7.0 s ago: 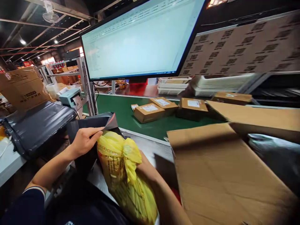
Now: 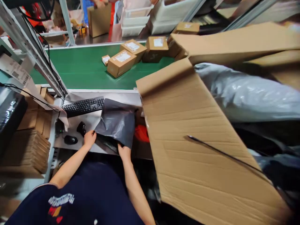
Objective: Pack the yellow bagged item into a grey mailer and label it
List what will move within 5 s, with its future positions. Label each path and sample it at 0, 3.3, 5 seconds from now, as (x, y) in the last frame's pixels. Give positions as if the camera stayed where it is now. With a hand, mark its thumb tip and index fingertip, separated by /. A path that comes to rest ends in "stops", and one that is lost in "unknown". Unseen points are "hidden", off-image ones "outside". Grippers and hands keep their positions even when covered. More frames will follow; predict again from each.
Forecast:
dark grey poly mailer: (116, 124) (116, 134) (120, 134)
long label backing paper strip: (40, 99) (40, 99) (49, 110)
left hand: (94, 134)/(95, 137) (95, 137)/(93, 144) (19, 61)/(21, 57)
right hand: (117, 140)/(120, 139) (134, 146)/(136, 154) unknown

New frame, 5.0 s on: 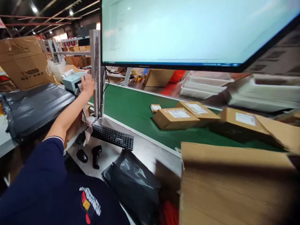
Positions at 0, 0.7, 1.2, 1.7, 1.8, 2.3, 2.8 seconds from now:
dark grey poly mailer: (134, 186) (134, 186) (134, 186) (134, 186) (134, 186) (134, 186) (132, 178)
white shipping label: hidden (83, 92) (84, 93) (99, 93) (129, 126) (132, 180) (135, 172)
long label backing paper strip: (86, 119) (87, 112) (91, 117) (94, 120) (93, 112) stops
left hand: (92, 85)/(94, 83) (79, 82)/(81, 82) (80, 82)/(82, 83) (105, 96)/(104, 96) (128, 136)/(125, 137) (117, 184)/(115, 185) (122, 195)/(131, 189)

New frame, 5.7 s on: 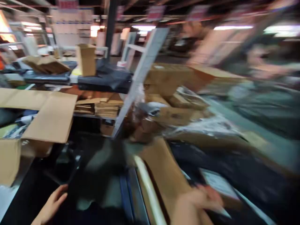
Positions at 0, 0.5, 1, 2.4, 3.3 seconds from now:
white parcel with black tape: hidden (40, 115) (40, 115) outside outside
left hand: (68, 193)/(69, 187) outside outside outside outside

